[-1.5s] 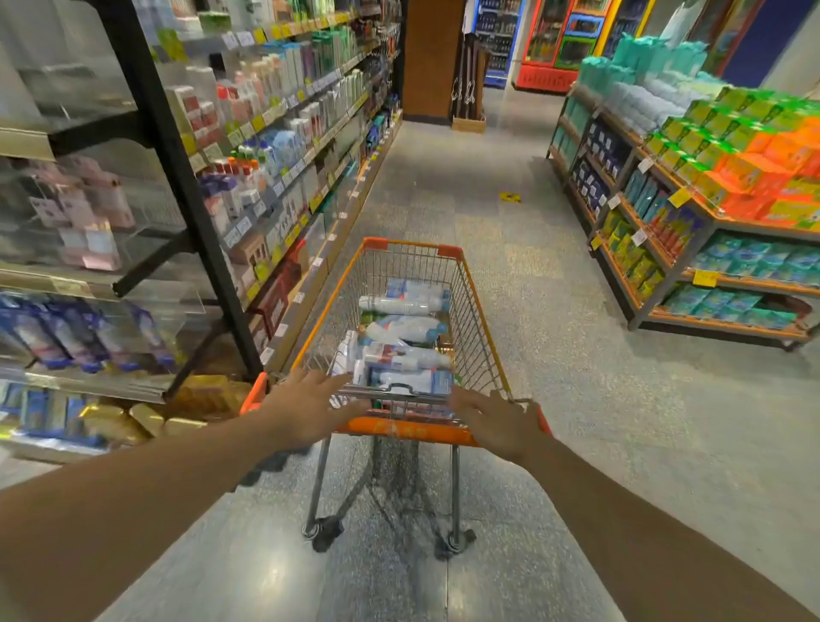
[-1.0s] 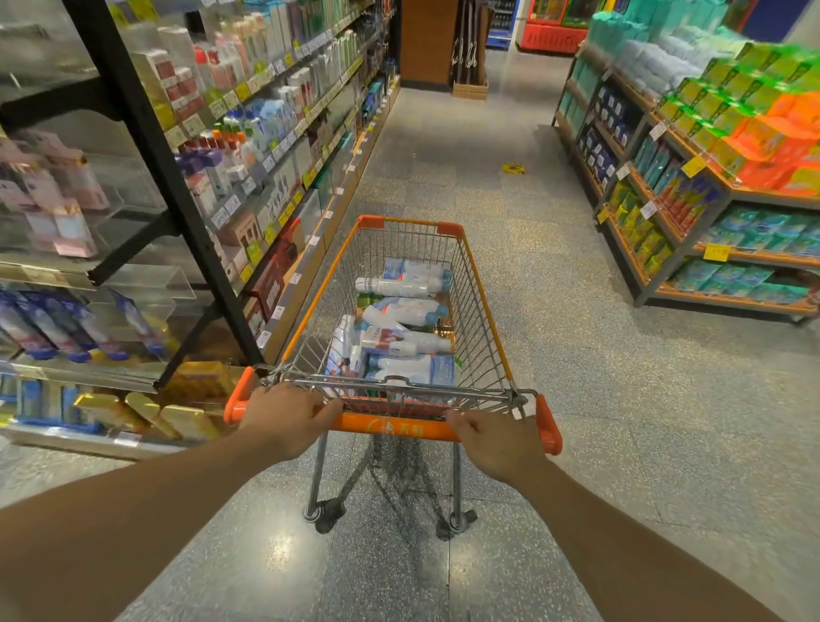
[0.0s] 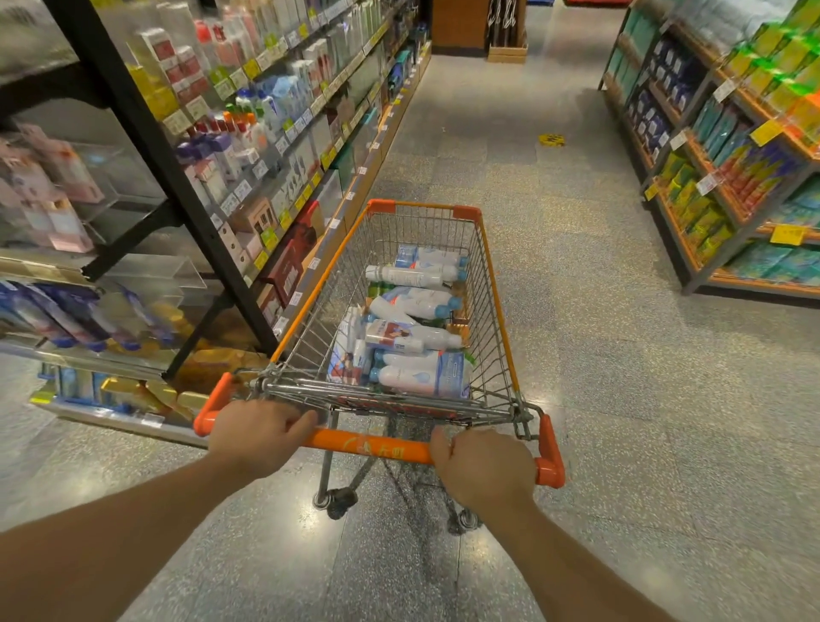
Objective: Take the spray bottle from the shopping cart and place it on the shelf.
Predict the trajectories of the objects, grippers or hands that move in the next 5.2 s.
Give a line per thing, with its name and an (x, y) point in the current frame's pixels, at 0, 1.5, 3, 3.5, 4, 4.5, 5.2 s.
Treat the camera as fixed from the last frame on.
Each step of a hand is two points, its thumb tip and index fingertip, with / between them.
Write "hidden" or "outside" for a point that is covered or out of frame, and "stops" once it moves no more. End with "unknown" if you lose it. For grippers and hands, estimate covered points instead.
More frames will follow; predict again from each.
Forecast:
orange-trimmed wire shopping cart: (405, 321) (370, 236) (413, 166) (420, 157) stops
left hand: (318, 407)/(288, 438) (309, 271)/(282, 297) (370, 159)/(348, 178) (378, 141)/(361, 155) (380, 142)/(372, 158) (387, 119)/(387, 133) (385, 115)/(393, 128)
right hand: (435, 424)/(467, 469) (400, 285)/(416, 317) (435, 163)/(447, 190) (442, 150)/(451, 168) (441, 148)/(450, 167) (439, 131)/(440, 144) (435, 130)/(435, 139)

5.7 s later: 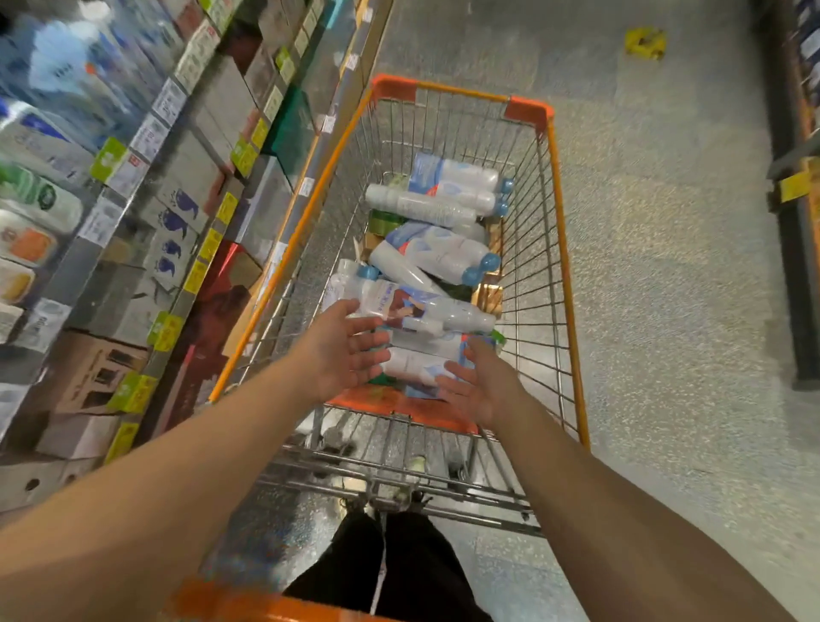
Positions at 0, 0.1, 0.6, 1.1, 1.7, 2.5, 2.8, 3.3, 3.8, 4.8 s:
shrink-wrapped large and small spray bottle pack: (425, 309) (425, 309) (425, 309) (424, 304) (398, 268) outside hidden hidden hidden hidden
left hand: (361, 305)/(384, 327) (366, 308)/(389, 328) (371, 321)/(387, 331) (359, 319)/(378, 329) (335, 274)/(334, 260) unknown
right hand: (464, 336)/(456, 351) (451, 330)/(446, 342) (423, 307)/(418, 321) (417, 311)/(422, 313) (409, 264)/(427, 268) unknown

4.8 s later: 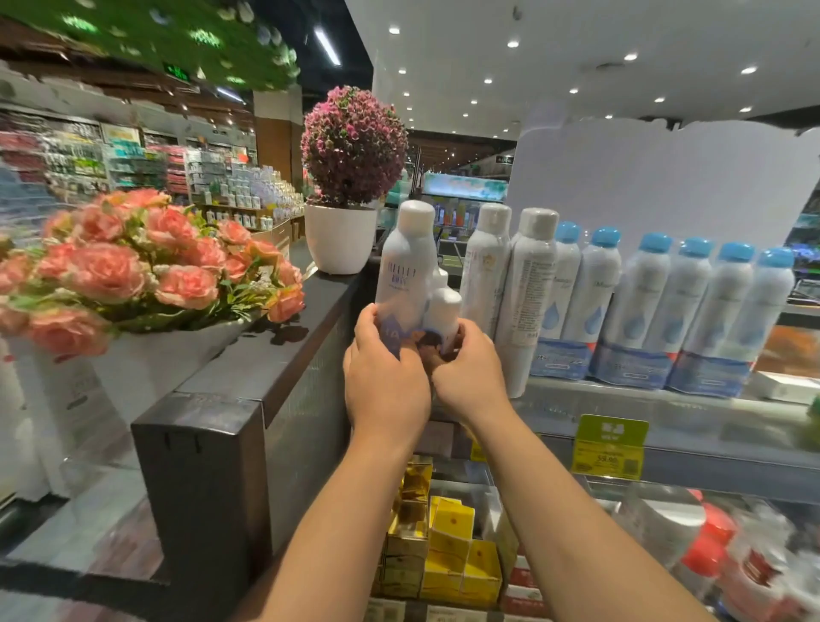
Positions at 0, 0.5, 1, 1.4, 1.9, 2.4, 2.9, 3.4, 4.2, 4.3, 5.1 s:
left hand: (399, 338)/(371, 296) (410, 355)/(375, 319) (407, 362)/(381, 322) (415, 363)/(388, 323) (415, 363)/(399, 336) (424, 354)/(388, 326) (438, 416)/(417, 373) outside/(465, 556) outside unknown
right hand: (414, 350)/(428, 326) (426, 351)/(435, 330) (427, 351)/(446, 327) (436, 351)/(436, 347) (447, 348)/(438, 338) (442, 345)/(440, 336) (483, 390)/(472, 376) outside/(551, 587) unknown

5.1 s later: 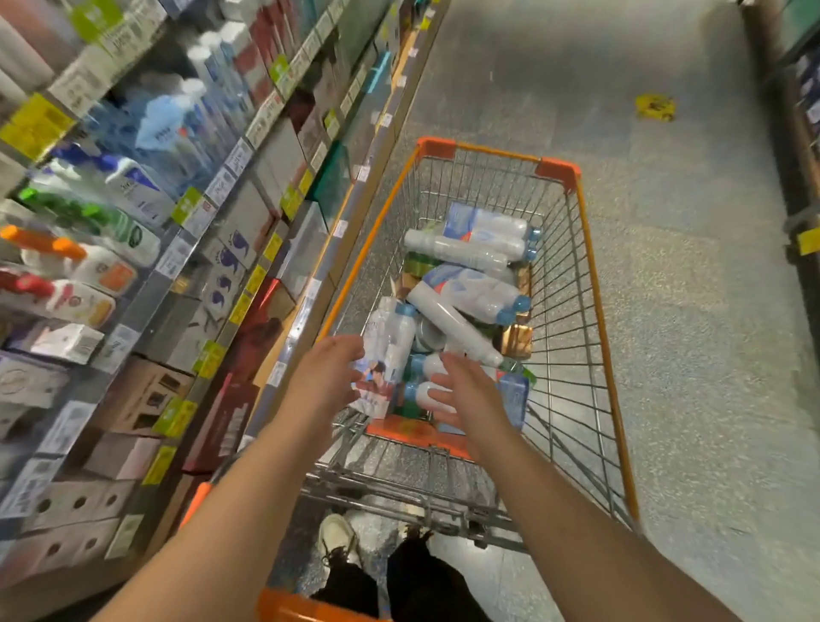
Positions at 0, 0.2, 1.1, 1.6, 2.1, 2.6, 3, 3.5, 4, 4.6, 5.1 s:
shrink-wrapped large and small spray bottle pack: (379, 359) (379, 359) (378, 351) (402, 320) (226, 190) hidden hidden hidden hidden hidden hidden
left hand: (359, 345)/(366, 348) (361, 342)/(367, 346) (355, 354)/(363, 357) (345, 313)/(353, 324) (101, 213)/(116, 181) unknown
right hand: (444, 357)/(440, 361) (414, 352)/(417, 354) (367, 365)/(384, 368) (402, 321)/(416, 326) (230, 218)/(253, 218) unknown

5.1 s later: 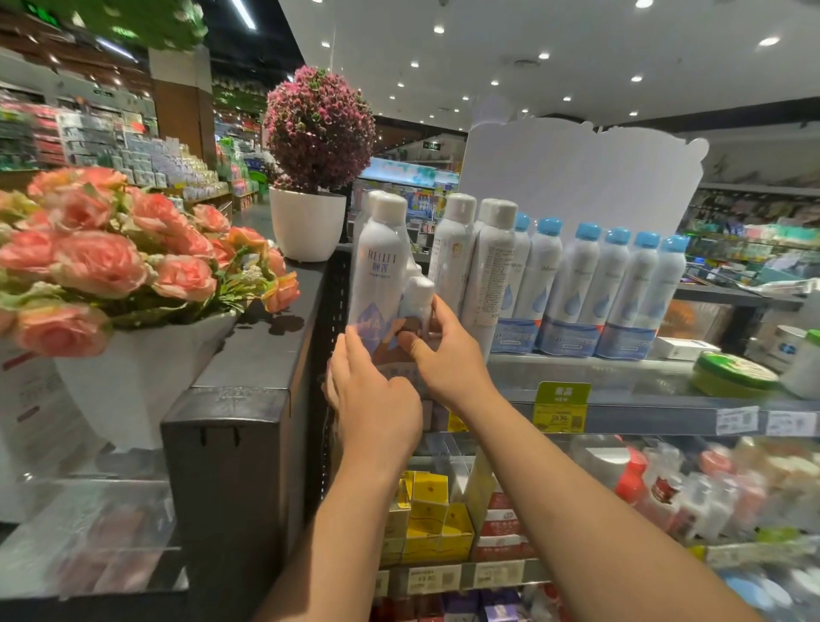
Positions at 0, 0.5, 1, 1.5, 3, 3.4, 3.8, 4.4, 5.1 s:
shrink-wrapped large and small spray bottle pack: (387, 285) (384, 303) stops
left hand: (390, 376)/(348, 319) (426, 393)/(386, 344) (590, 605)/(561, 513) outside unknown
right hand: (403, 332)/(413, 297) (472, 348)/(480, 323) (636, 576)/(634, 534) unknown

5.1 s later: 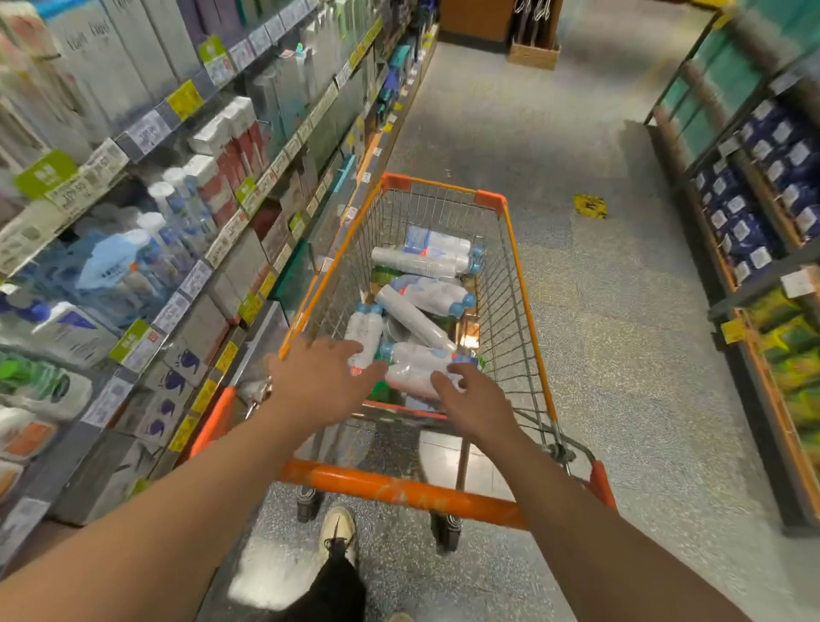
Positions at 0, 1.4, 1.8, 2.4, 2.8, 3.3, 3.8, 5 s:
white Avene spray bottle: (415, 319) (412, 313) (413, 305) (419, 273) (395, 200) (146, 221) outside hidden
left hand: (388, 362)/(361, 345) (389, 307)/(378, 319) (394, 306)/(383, 312) (393, 282)/(385, 264) (371, 241)/(366, 218) (134, 230)/(109, 211) outside unknown
right hand: (433, 371)/(442, 370) (428, 342)/(440, 341) (420, 329)/(440, 324) (418, 258)/(435, 247) (391, 171)/(408, 163) (50, 59)/(71, 82) unknown

